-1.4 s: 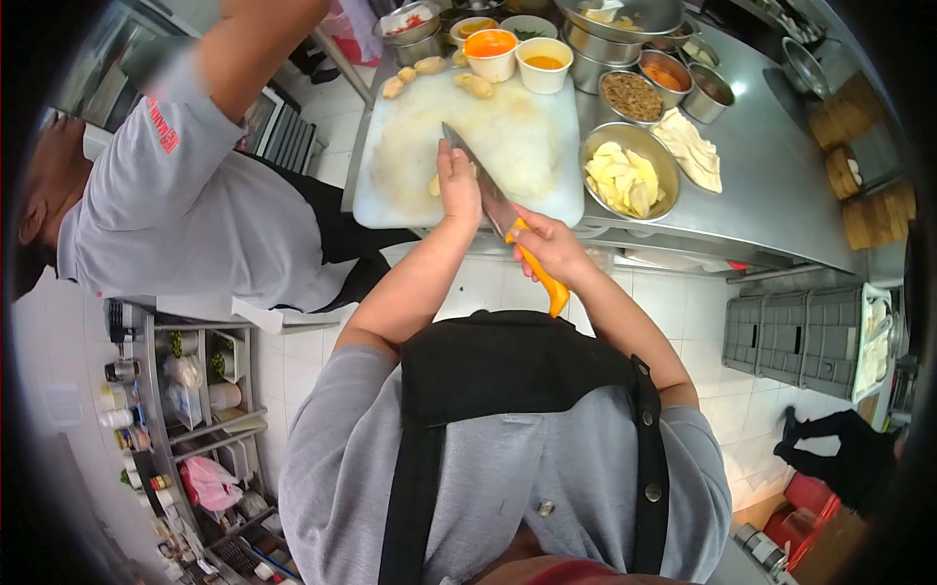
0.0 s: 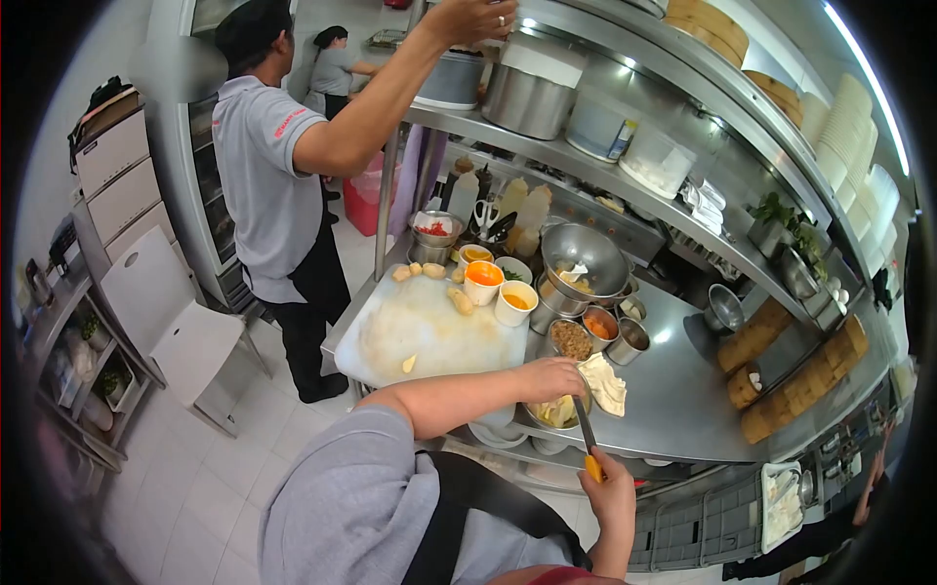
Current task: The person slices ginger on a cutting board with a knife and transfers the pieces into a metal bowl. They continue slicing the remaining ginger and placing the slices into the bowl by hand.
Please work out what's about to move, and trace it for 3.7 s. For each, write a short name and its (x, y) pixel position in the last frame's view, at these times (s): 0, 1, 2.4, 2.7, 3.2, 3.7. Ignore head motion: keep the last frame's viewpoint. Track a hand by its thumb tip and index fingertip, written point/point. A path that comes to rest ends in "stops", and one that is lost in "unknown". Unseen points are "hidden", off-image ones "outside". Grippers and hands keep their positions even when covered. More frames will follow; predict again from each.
chef's knife with orange handle: (586, 429) (602, 401) (478, 420) (472, 422) stops
small peeled ginger piece: (408, 363) (408, 363) (434, 374) stops
left hand: (567, 393)/(580, 395) (525, 354)/(529, 349) (430, 367)/(436, 360) (432, 400)/(434, 373) stops
right hand: (582, 475)/(596, 450) (590, 444)/(604, 422) (495, 439)/(492, 418) (490, 441)/(484, 422) stops

